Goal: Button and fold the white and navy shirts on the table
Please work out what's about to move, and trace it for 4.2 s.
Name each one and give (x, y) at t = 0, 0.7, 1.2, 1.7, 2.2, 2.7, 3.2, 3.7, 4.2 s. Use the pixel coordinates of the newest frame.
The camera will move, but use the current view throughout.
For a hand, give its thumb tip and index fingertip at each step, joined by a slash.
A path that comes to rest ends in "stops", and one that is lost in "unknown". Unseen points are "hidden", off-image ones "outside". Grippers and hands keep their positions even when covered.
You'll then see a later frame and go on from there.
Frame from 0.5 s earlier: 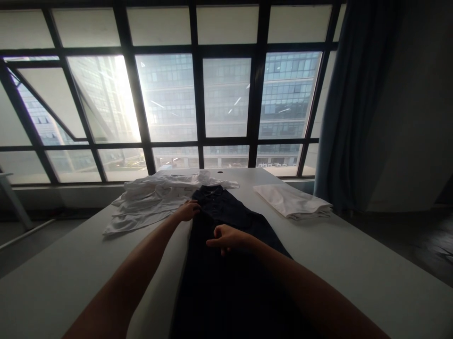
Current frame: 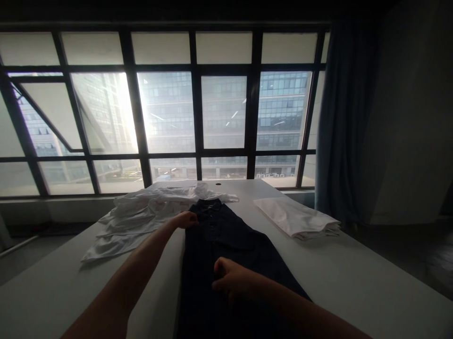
navy shirt: (228, 264) (227, 270) (222, 267) (217, 256) (217, 243) (218, 260) (223, 263) (217, 260) (230, 266)
left hand: (199, 223)/(195, 224) (192, 225)/(187, 229) (194, 217)/(188, 218) (196, 211)/(193, 211) (195, 191)/(193, 188) (206, 229)/(202, 218) (211, 264)/(210, 245) outside/(228, 290) (218, 271)/(220, 253)
right hand: (213, 292)/(213, 273) outside (222, 230)/(225, 236) (227, 213)/(229, 213) (229, 195)/(231, 193) (218, 222)/(219, 217) (203, 228)/(204, 223) (206, 223)/(208, 221) (261, 245)/(269, 247)

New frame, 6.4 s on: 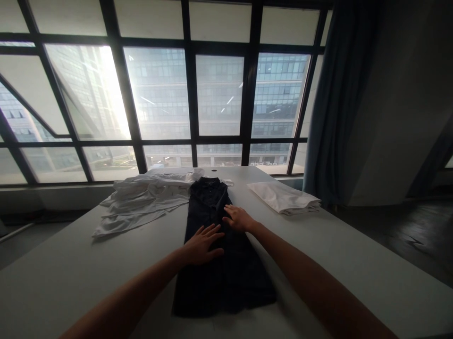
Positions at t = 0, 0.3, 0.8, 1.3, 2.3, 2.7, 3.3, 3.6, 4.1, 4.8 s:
navy shirt: (219, 240) (216, 232) (213, 223) (214, 224) (215, 230) (218, 241) (219, 243) (218, 242) (217, 232) (212, 202)
left hand: (225, 252)/(226, 235) (223, 249)/(227, 236) (218, 241)/(227, 237) (206, 204)/(202, 198) (207, 211)/(200, 203) (215, 245)/(214, 228) (189, 251)/(196, 248) (184, 275)/(197, 255) (196, 235)/(199, 239) (193, 184)/(192, 195)
right hand: (224, 217)/(223, 208) (213, 202)/(217, 201) (215, 194)/(219, 191) (211, 195)/(215, 191) (213, 205)/(220, 198) (224, 222)/(225, 211) (249, 237)/(235, 232) (249, 253)/(234, 242) (239, 229)/(235, 229) (224, 185)/(226, 192)

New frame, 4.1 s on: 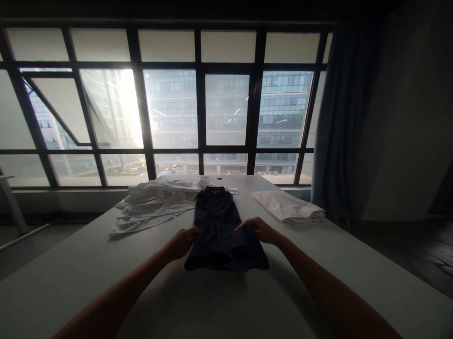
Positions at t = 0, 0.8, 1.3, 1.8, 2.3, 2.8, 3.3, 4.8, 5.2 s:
navy shirt: (221, 235) (217, 208) (217, 216) (218, 216) (217, 215) (218, 217) (216, 216) (219, 223) (217, 235)
left hand: (201, 236)/(204, 241) (200, 190)/(199, 200) (202, 198)/(200, 191) (199, 205)/(194, 199) (200, 222)/(198, 219) (199, 222)/(198, 218) (198, 228)/(197, 224) (210, 220)/(205, 214) (204, 223)/(206, 214)
right hand: (241, 232)/(238, 234) (229, 192)/(231, 199) (233, 202)/(232, 196) (236, 207)/(238, 202) (238, 220)/(240, 218) (241, 226)/(243, 219) (239, 228)/(239, 221) (227, 216)/(234, 209) (220, 233)/(234, 230)

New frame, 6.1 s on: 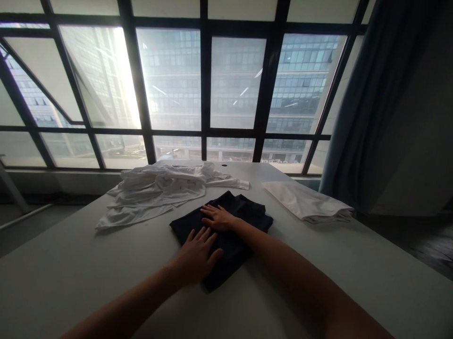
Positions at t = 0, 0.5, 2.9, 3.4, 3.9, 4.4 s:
navy shirt: (222, 235) (220, 232) (224, 249) (258, 224) (276, 191) (295, 199)
left hand: (223, 252)/(218, 234) (229, 280)/(234, 251) (203, 239)/(204, 224) (210, 239)/(211, 229) (220, 224)/(222, 217) (218, 225)/(221, 218)
right hand: (201, 219)/(199, 210) (218, 201)/(220, 195) unknown

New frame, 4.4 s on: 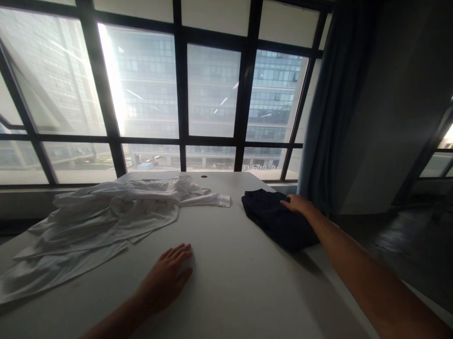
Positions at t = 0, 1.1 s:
left hand: (187, 270)/(194, 256) (150, 234)/(149, 228)
right hand: (281, 200)/(287, 198) (232, 247)/(231, 235)

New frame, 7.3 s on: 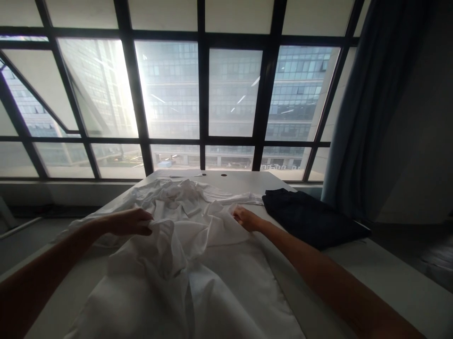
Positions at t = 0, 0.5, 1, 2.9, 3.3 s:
white long-sleeved shirt with chest pocket: (195, 264) (214, 231) (215, 246) (224, 251) (221, 242)
right hand: (236, 218)/(234, 219) (345, 173)/(351, 171) (288, 203)/(290, 204) (245, 212)/(246, 214) (240, 196)/(239, 191)

